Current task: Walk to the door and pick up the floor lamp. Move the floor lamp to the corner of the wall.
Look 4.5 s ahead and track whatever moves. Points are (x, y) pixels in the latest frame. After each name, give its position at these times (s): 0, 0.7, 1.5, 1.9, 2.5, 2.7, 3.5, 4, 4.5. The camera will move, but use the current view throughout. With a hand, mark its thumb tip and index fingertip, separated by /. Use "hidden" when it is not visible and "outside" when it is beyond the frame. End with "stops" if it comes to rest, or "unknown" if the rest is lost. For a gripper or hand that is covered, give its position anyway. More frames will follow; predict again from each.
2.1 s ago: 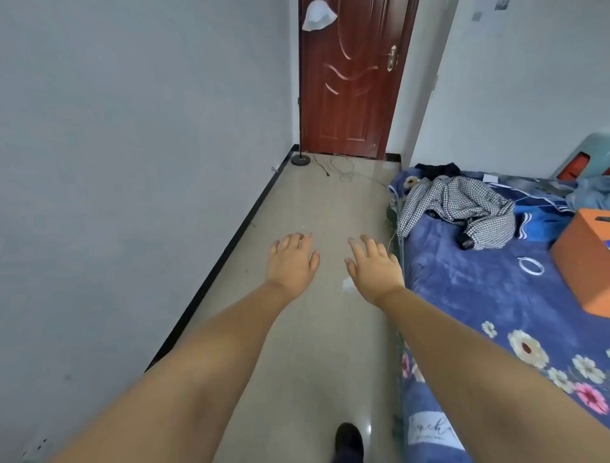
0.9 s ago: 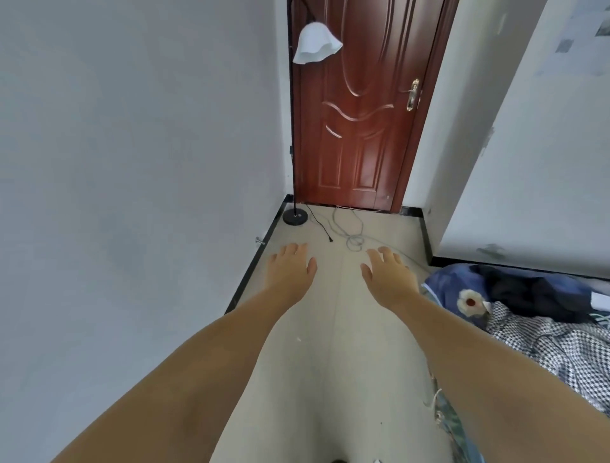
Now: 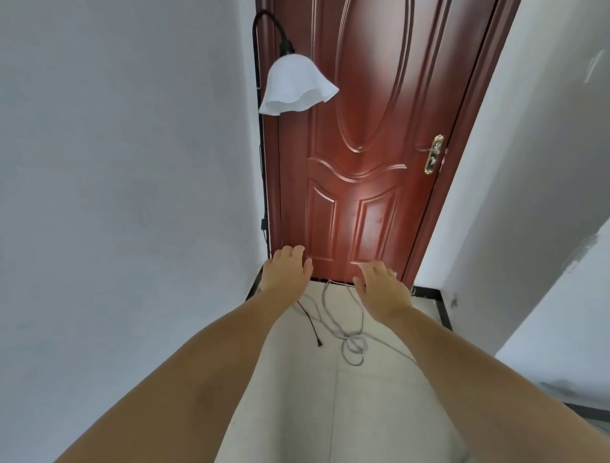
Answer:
black floor lamp with white shade: (264, 196) (264, 196) (264, 196) (264, 196) (252, 212) (251, 213) (243, 217) (242, 209) (245, 164)
black lamp power cord: (309, 318) (309, 318) (309, 318) (309, 318) (309, 318) (309, 318) (271, 268) (263, 264) (248, 238)
left hand: (307, 258)/(300, 249) (324, 196)/(318, 196) (291, 200)/(285, 203) (275, 233)/(262, 240) (264, 228)/(268, 230) (264, 228)/(267, 230) (262, 229)/(264, 232) (267, 223)/(268, 223) (268, 184)/(271, 184)
right hand: (358, 277)/(360, 265) (354, 203)/(354, 201) (308, 198)/(307, 200) (293, 236)/(292, 237) (281, 272)/(280, 273) (277, 271)/(276, 267) (267, 251)/(264, 251) (267, 246)/(272, 243) (273, 217)/(278, 223)

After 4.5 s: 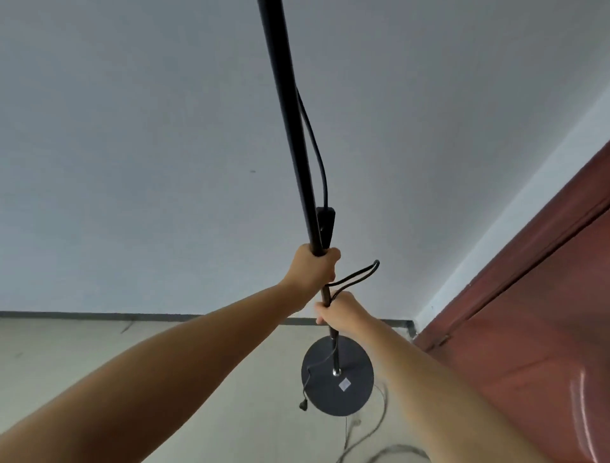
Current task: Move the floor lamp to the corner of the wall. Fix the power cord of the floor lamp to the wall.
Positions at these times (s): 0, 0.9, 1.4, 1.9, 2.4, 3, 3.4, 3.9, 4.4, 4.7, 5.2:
black floor lamp with white shade: (305, 186) outside outside outside outside outside outside outside outside outside outside
black lamp power cord: (351, 282) (1, 306) outside outside outside outside outside outside outside outside outside
left hand: (333, 258)/(330, 263) outside outside outside outside outside outside outside outside outside outside
right hand: (319, 305)/(316, 320) outside outside outside outside outside outside outside outside outside outside

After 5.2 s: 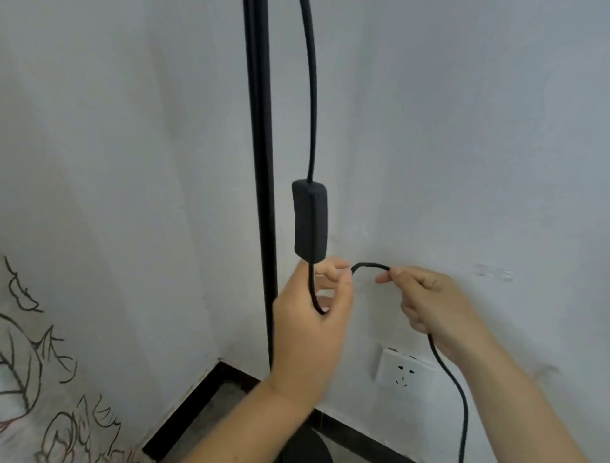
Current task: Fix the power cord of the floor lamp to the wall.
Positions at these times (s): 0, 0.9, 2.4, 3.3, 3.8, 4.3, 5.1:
black lamp power cord: (381, 267) (328, 263) (443, 272) (486, 273) (488, 271) (492, 271) (488, 266)
left hand: (346, 271)/(347, 275) (308, 258)/(314, 263) (319, 265)/(317, 264) stops
right hand: (392, 268)/(378, 283) (338, 262)/(337, 291) (526, 280)/(517, 291) (575, 408)/(563, 409) (552, 390)/(541, 395) (553, 392)/(542, 394) outside

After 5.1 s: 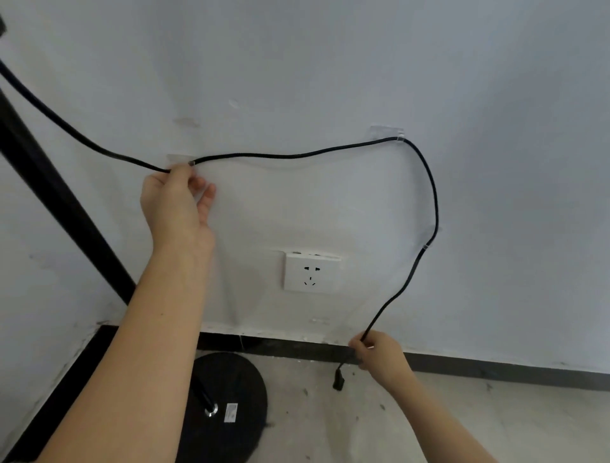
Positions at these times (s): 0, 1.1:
right hand: (352, 342)/(351, 349) (338, 320)/(336, 328)

